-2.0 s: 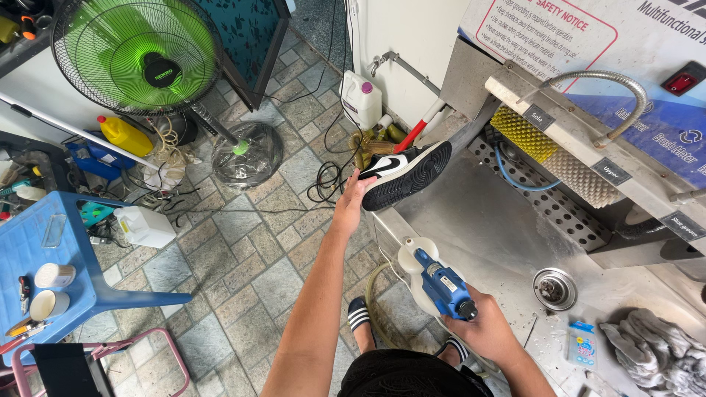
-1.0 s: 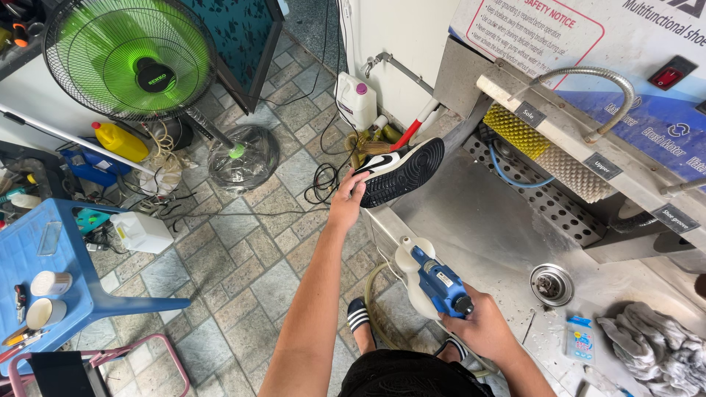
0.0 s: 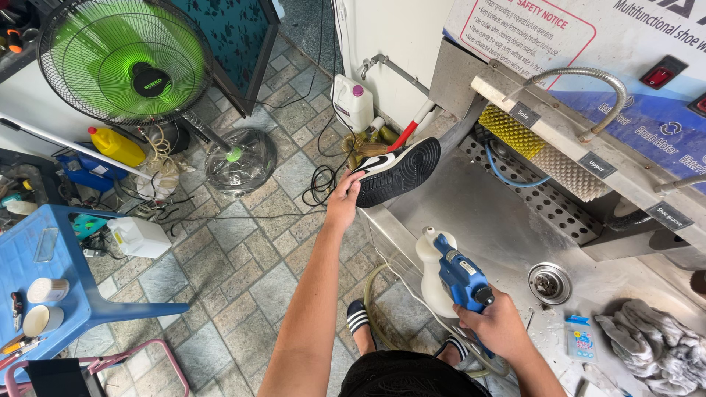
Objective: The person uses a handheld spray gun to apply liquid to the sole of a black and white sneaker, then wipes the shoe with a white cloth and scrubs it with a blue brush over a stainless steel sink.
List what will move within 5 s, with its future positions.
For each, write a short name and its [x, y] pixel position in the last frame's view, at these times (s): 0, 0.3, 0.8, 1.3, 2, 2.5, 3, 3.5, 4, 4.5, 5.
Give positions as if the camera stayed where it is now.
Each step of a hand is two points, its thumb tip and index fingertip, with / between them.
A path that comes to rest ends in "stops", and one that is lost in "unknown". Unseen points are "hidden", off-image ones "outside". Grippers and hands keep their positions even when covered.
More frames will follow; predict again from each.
blue spray gun with white bottle: [455, 275] [457, 275] [447, 275] [436, 276] [432, 274] [448, 271] [458, 271] [449, 276] [452, 273] [453, 270] [442, 273]
right hand: [458, 310]/[461, 302] [459, 308]/[464, 300] [453, 313]/[457, 300] [445, 314]/[447, 300] [438, 314]/[441, 299] [445, 306]/[449, 297] [452, 307]/[456, 305] [447, 313]/[450, 301] [451, 310]/[454, 300] [449, 306]/[452, 301] [440, 310]/[442, 297]

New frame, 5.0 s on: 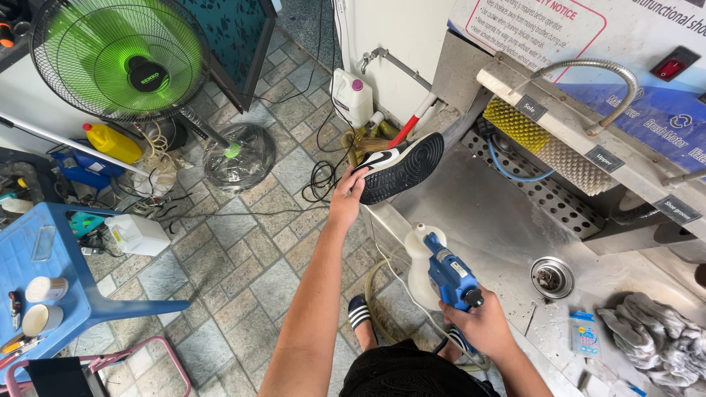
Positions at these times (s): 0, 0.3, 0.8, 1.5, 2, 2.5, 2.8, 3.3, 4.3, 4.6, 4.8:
black and white sneaker: [400, 169] [400, 169] [400, 174] [400, 175] [400, 174] [400, 174] [400, 175] [398, 175] [278, 212] [268, 230] [277, 231]
blue spray gun with white bottle: [445, 271] [475, 264] [506, 266] [508, 268] [515, 263] [522, 260] [523, 259] [503, 258] [265, 170] [252, 165] [285, 178]
left hand: [362, 179]/[366, 170] [361, 179]/[365, 169] [359, 179]/[365, 170] [360, 179]/[366, 170] [360, 180]/[366, 171] [360, 180]/[366, 171] [358, 179]/[365, 171] [363, 182]/[362, 174] [259, 239]/[249, 232] [246, 265]/[237, 252] [251, 267]/[244, 253]
right hand: [443, 308]/[445, 295] [465, 302]/[469, 299] [477, 300]/[479, 301] [476, 303]/[478, 304] [481, 297]/[483, 299] [487, 295]/[488, 294] [483, 296]/[484, 296] [473, 307]/[476, 307] [352, 239]/[361, 224] [372, 205]/[378, 194] [386, 210]/[391, 202]

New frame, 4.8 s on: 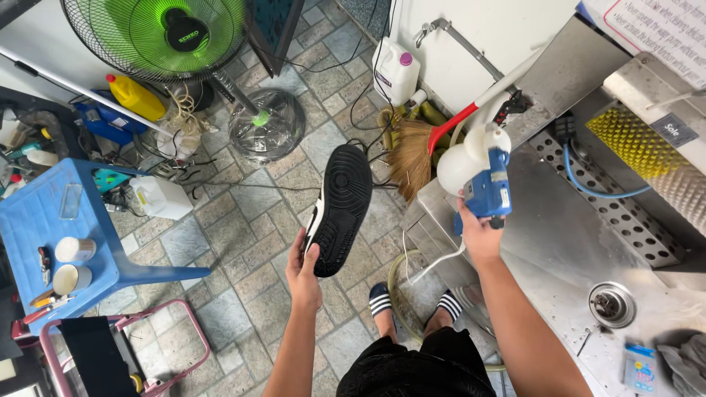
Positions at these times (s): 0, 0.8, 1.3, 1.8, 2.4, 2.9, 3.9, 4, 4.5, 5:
black and white sneaker: [340, 210] [377, 218] [389, 242] [510, 303] [606, 331] [644, 345] outside outside outside outside
blue spray gun with white bottle: [480, 180] [473, 195] [503, 190] [644, 243] stops
left hand: [314, 246]/[304, 229] [342, 253]/[335, 229] [350, 272]/[344, 233] [459, 313]/[480, 265] [551, 343]/[579, 290] [580, 360]/[612, 312] outside/[675, 362] outside/[690, 367] outside outside
right hand: [460, 201]/[467, 192] [453, 207]/[459, 206] [455, 222]/[468, 205] [564, 292]/[568, 276] [646, 357]/[645, 345] outside outside outside outside outside

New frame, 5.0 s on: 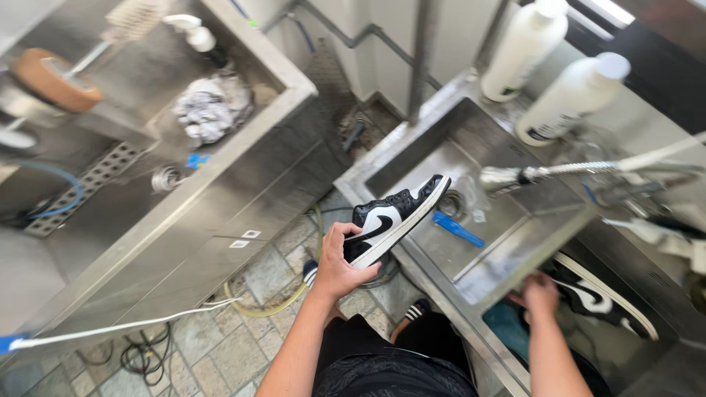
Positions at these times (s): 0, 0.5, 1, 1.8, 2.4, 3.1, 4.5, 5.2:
black and white sneaker: [395, 221] [396, 203] [503, 243] [492, 233] [486, 233] [491, 231] [511, 235] [512, 229]
small white sponge: [568, 303] [673, 384] [587, 266] [572, 252] [562, 242] [566, 245] [564, 252] [566, 252]
left hand: [376, 263]/[357, 231] [384, 243]/[367, 214] [477, 280]/[468, 234] [474, 247]/[465, 219] [472, 244]/[463, 219] [478, 244]/[469, 221] [503, 261]/[530, 223] [505, 263]/[528, 222]
right hand: [529, 272]/[533, 266] [699, 388]/[700, 367] [567, 269]/[586, 252] [491, 266]/[497, 246] [530, 248]/[545, 235] [540, 245]/[547, 236] [542, 251]/[552, 244] [552, 242]/[559, 236]

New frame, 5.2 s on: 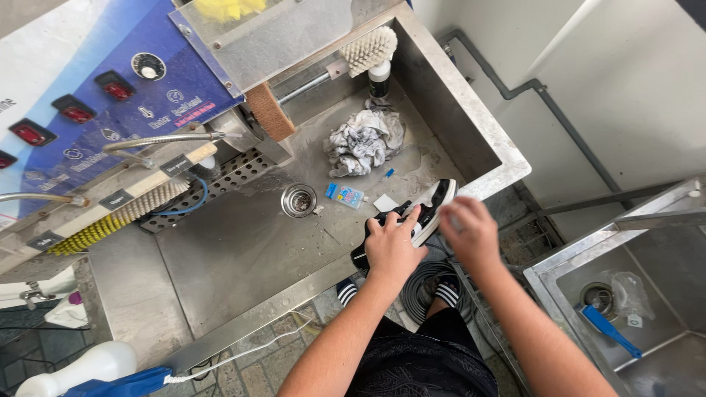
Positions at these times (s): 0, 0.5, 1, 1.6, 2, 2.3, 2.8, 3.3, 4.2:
left hand: [423, 251]/[418, 207] [428, 250]/[420, 206] [431, 247]/[422, 205] [435, 244]/[420, 204] [437, 247]/[423, 205] [435, 247]/[423, 205] [432, 246]/[421, 206] stops
right hand: [442, 214]/[444, 207] [446, 214]/[448, 207] [448, 216]/[450, 211] [446, 210]/[449, 206] [442, 221]/[444, 216] [453, 204]/[456, 200] [441, 228]/[439, 222] [447, 220]/[444, 215] [450, 213]/[443, 208]

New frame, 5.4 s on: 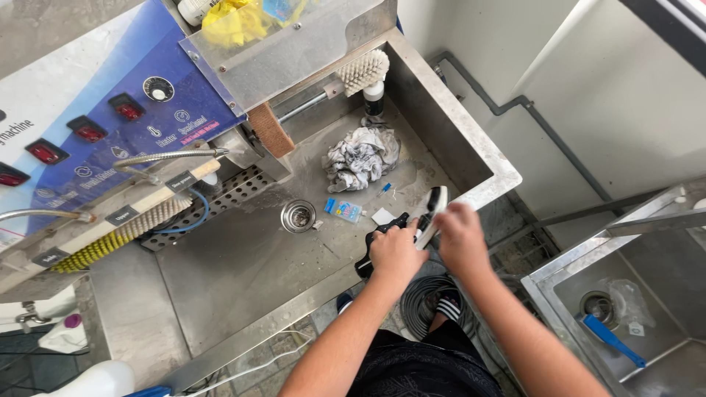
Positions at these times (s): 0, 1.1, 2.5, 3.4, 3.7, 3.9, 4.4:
black and white sneaker: [413, 226] [453, 219] [462, 217] [443, 214] [443, 213] [444, 212] [454, 206]
small white sponge: hidden [492, 205] [502, 218] [480, 215] [478, 219] [476, 220] [487, 211]
left hand: [426, 253]/[414, 218] [460, 216]/[448, 196] [463, 211]/[455, 188] [447, 244]/[452, 196] [447, 245]/[451, 197] [449, 244]/[452, 196] [459, 242]/[463, 193]
right hand: [442, 222]/[437, 218] [482, 202]/[497, 195] [491, 220]/[507, 204] [465, 213]/[483, 207] [469, 213]/[471, 218] [465, 216]/[469, 218] [476, 209]/[481, 214]

